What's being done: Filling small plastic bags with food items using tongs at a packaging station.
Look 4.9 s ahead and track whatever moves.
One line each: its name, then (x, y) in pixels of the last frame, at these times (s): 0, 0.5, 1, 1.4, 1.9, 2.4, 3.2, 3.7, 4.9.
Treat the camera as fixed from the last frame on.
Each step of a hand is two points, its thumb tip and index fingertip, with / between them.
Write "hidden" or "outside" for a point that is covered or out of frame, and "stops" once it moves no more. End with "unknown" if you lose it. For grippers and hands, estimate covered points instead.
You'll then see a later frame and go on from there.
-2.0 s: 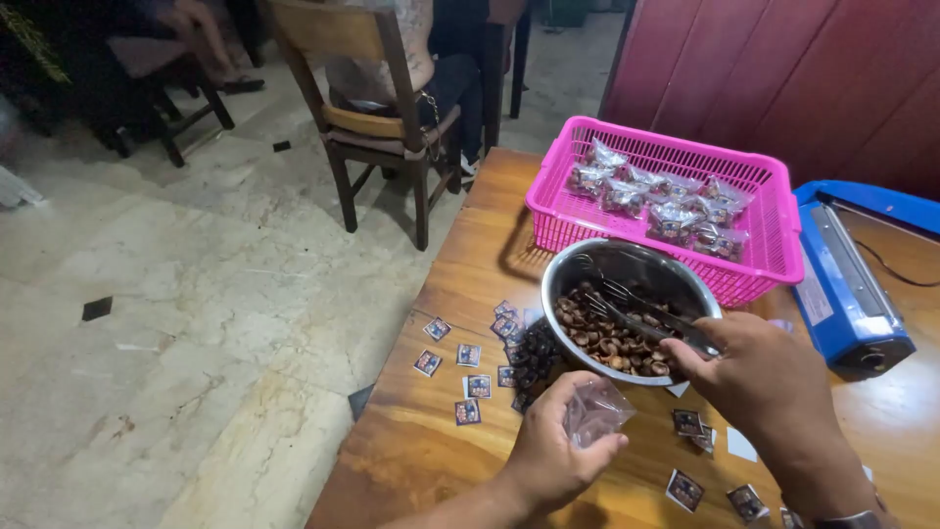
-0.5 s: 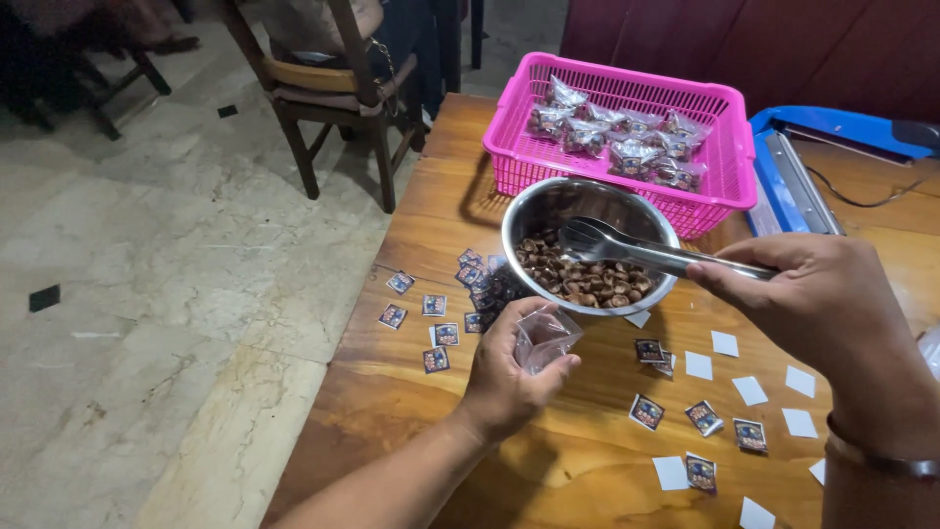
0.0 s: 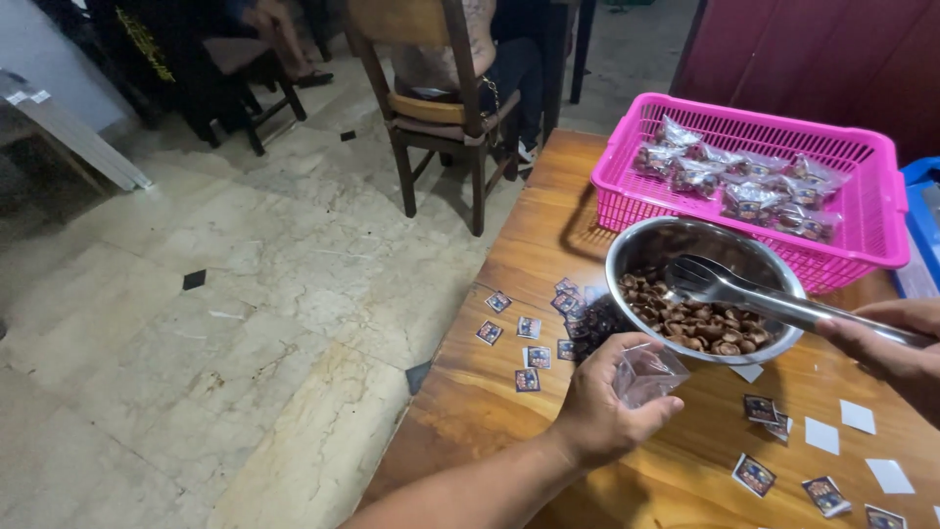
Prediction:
metal tongs: (786, 306) (786, 304) (783, 305) (786, 306) (806, 313) (809, 373) (782, 318) (732, 328) (772, 356)
small clear plastic bag: (648, 373) (652, 374) (652, 376) (650, 375) (642, 366) (635, 374) (643, 368) (643, 369) (616, 351)
left hand: (677, 403)/(662, 349) (682, 405)/(667, 354) (683, 406)/(668, 355) (681, 403)/(664, 352) (675, 393)/(659, 343) (675, 393)/(662, 339) (674, 398)/(659, 344) (677, 400)/(662, 345) (656, 369)/(634, 318)
right hand: (824, 325)/(844, 323) (826, 323)/(849, 319) (824, 326)/(843, 323) (822, 317)/(832, 321) (853, 326)/(868, 311) (873, 395)/(878, 380) (808, 346)/(835, 331) (753, 346)/(795, 371) (819, 385)/(836, 369)

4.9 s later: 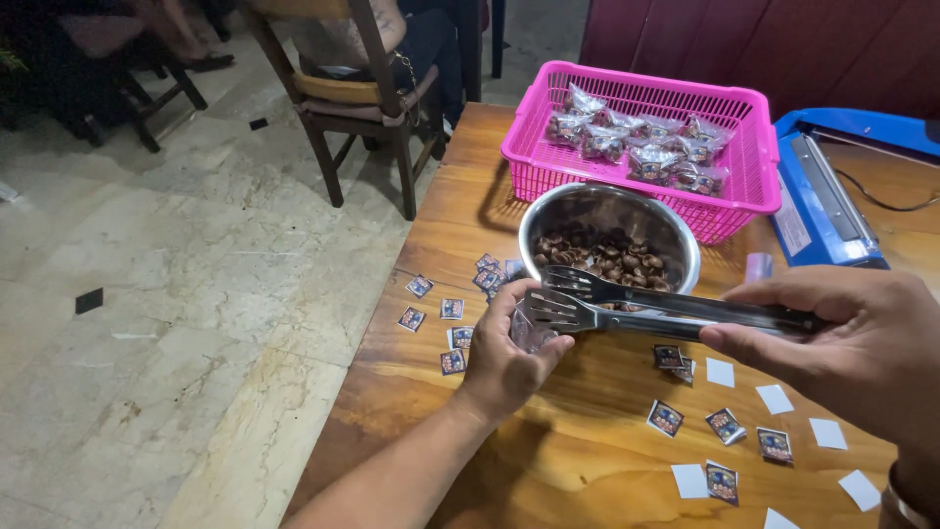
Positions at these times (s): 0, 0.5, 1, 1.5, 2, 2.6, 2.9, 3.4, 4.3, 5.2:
metal tongs: (668, 312) (679, 309) (685, 251) (611, 265) (630, 264) (630, 264) (634, 267) (625, 273) (649, 272) (654, 273)
small clear plastic bag: (532, 325) (532, 323) (545, 321) (564, 336) (566, 361) (571, 353) (573, 341) (575, 342) (555, 326) (558, 327)
left hand: (569, 338)/(547, 290) (570, 340)/(547, 290) (571, 341)/(549, 292) (592, 365)/(573, 308) (601, 390)/(597, 331) (609, 380)/(589, 335) (594, 365)/(575, 328) (593, 365)/(574, 328) (578, 346)/(556, 310) (583, 350)/(561, 312)
right hand: (707, 335)/(721, 317) (720, 327)/(729, 307) (744, 268)/(753, 265) (647, 313)/(644, 300) (596, 378)/(612, 392) (589, 389)/(586, 375) (650, 294)/(675, 253) (638, 302)/(654, 274) (680, 300)/(689, 280) (677, 295)/(685, 286)

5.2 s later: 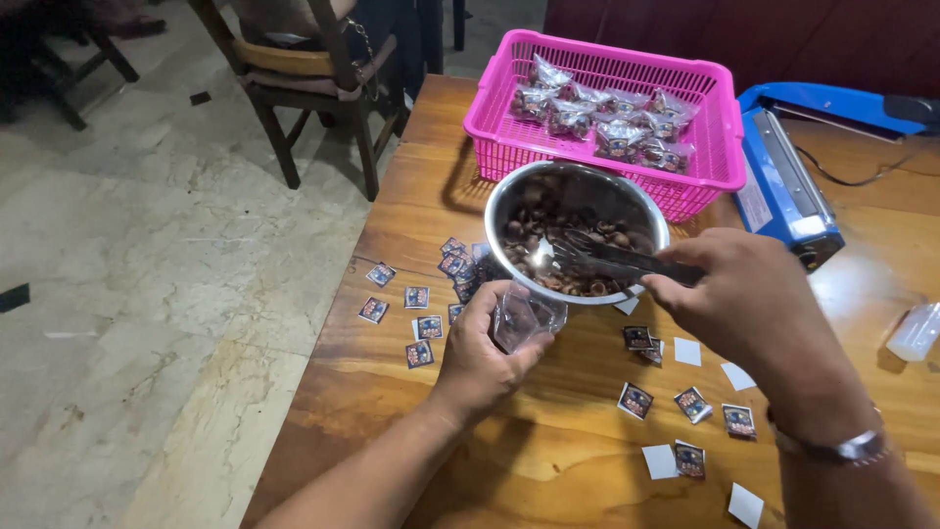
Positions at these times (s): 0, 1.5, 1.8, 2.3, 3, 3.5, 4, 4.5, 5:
metal tongs: (623, 259) (668, 284) (666, 258) (633, 321) (639, 320) (652, 309) (655, 245) (598, 252) (598, 261)
small clear plastic bag: (526, 317) (501, 303) (495, 296) (382, 244) (442, 260) (478, 295) (483, 287) (495, 295) (495, 296)
left hand: (552, 340)/(529, 301) (527, 317)/(507, 280) (522, 310)/(502, 281) (419, 242)/(392, 225) (477, 271)/(451, 244) (519, 312)/(497, 265) (514, 303)/(492, 266) (523, 313)/(503, 275) (524, 313)/(505, 277)
right hand: (646, 282)/(653, 271) (728, 321)/(718, 274) (704, 279)/(707, 246) (667, 342)/(661, 313) (684, 345)/(672, 315) (712, 345)/(697, 300) (679, 265)/(689, 247) (620, 272)/(638, 249) (615, 272)/(618, 269)

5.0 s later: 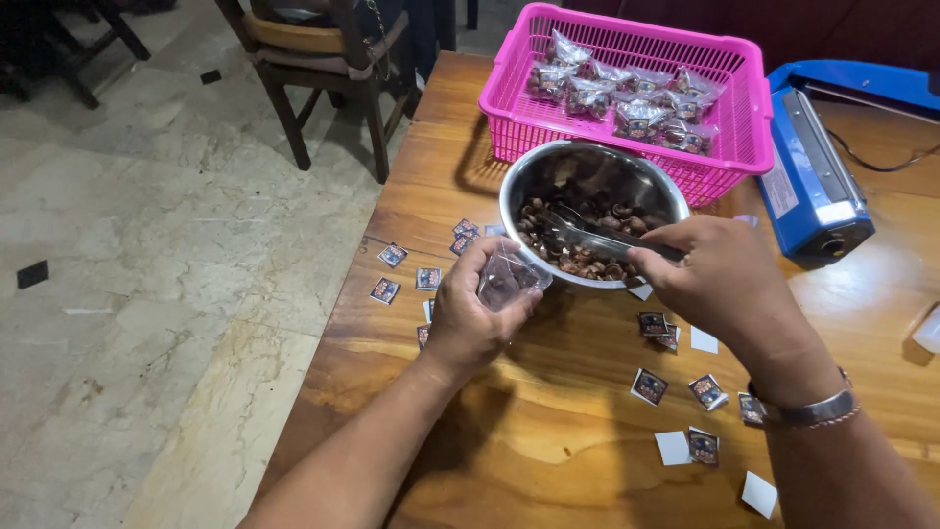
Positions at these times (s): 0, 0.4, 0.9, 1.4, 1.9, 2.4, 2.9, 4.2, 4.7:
metal tongs: (617, 242) (654, 227) (655, 270) (664, 277) (605, 217) (612, 242) (655, 265) (553, 221) (544, 245)
small clear plastic bag: (510, 278) (503, 269) (502, 271) (501, 277) (507, 279) (508, 280) (502, 274) (556, 337) (551, 321)
left hand: (539, 295)/(520, 257) (532, 288)/(511, 250) (531, 287)/(511, 247) (535, 289)/(519, 253) (538, 294)/(522, 259) (540, 290)/(519, 257) (534, 285)/(513, 254) (581, 353)/(567, 301) (579, 345)/(551, 302)
right hand: (634, 254)/(637, 252) (702, 240)/(700, 230) (701, 284)/(691, 257) (707, 300)/(703, 256) (687, 243)/(645, 262) (655, 272)/(649, 279) (720, 330)/(723, 314) (569, 308)/(576, 271) (580, 331)/(569, 274)

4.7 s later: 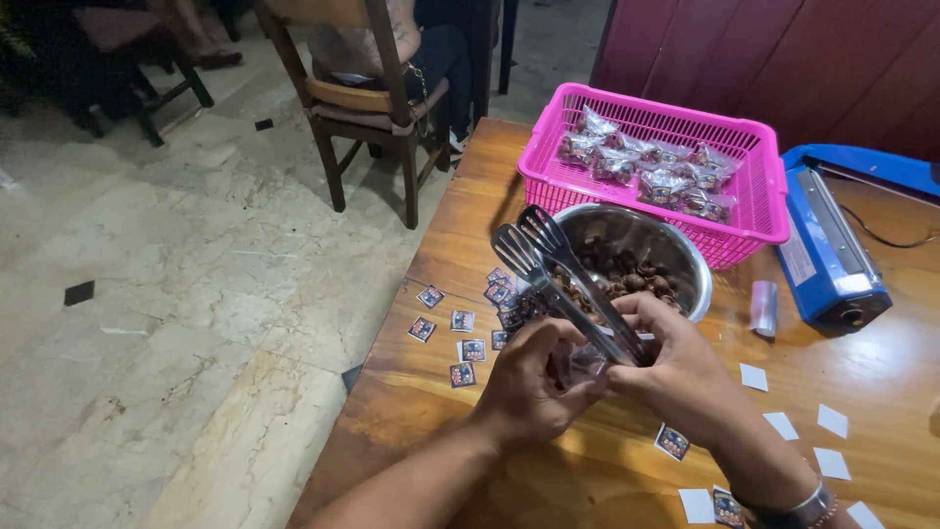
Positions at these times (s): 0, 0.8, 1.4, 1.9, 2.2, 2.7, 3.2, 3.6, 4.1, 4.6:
metal tongs: (576, 294) (586, 294) (704, 238) (675, 243) (709, 241) (670, 292) (659, 293) (696, 272) (680, 264) (664, 265)
small clear plastic bag: (582, 364) (606, 379) (612, 353) (580, 325) (561, 323) (564, 332) (562, 321) (530, 295) (519, 279) (517, 276)
left hand: (608, 388)/(582, 346) (588, 377)/(581, 378) (594, 381)/(592, 338) (541, 324)/(568, 314) (529, 312)/(549, 304) (520, 309)/(557, 302) (530, 309)/(535, 277) (501, 290)/(512, 274) (492, 282)/(490, 252) (489, 281)/(491, 254)
right hand: (609, 376)/(598, 322) (634, 385)/(604, 328) (645, 340)/(672, 276) (651, 322)/(653, 288) (718, 309)/(733, 254) (703, 324)/(713, 337) (682, 316)/(685, 309) (723, 299)/(720, 285) (731, 301)/(718, 277) (723, 306)/(706, 282)

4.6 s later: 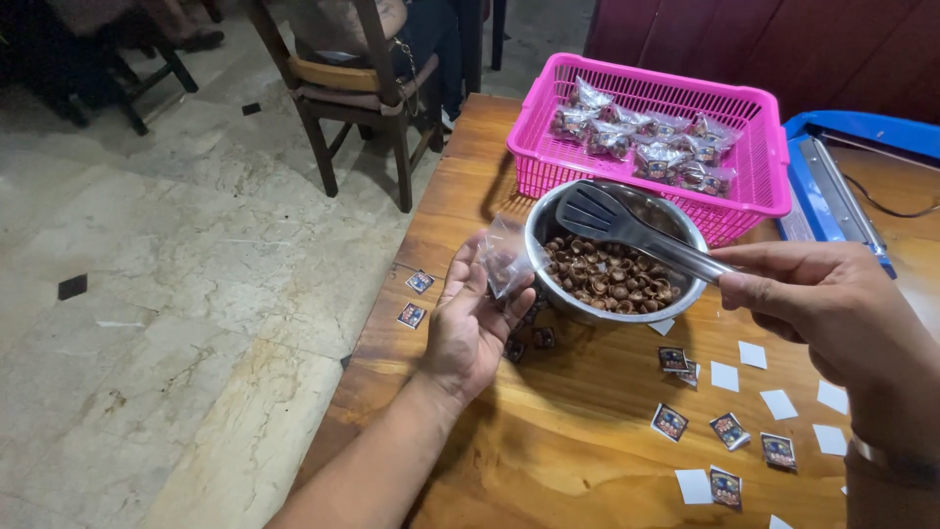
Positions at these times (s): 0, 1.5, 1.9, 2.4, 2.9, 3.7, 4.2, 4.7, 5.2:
metal tongs: (661, 244) (640, 281) (649, 272) (656, 269) (647, 274) (681, 254) (672, 248) (668, 252) (659, 257)
small clear plastic bag: (508, 259) (521, 279) (520, 277) (523, 272) (512, 267) stops
left hand: (479, 265)/(482, 236) (496, 274)/(504, 250) (492, 274)/(502, 250) (496, 275)/(502, 248) (482, 270)/(492, 245) (505, 279)/(496, 238) (518, 289)/(498, 242) stops
right hand: (722, 285)/(706, 261) (682, 318)/(668, 283) (690, 318)/(684, 270) (690, 317)/(691, 257) (668, 301)/(678, 285) (720, 281)/(715, 257) (736, 283)/(722, 252) (729, 286)/(716, 252) (720, 294)/(709, 257)

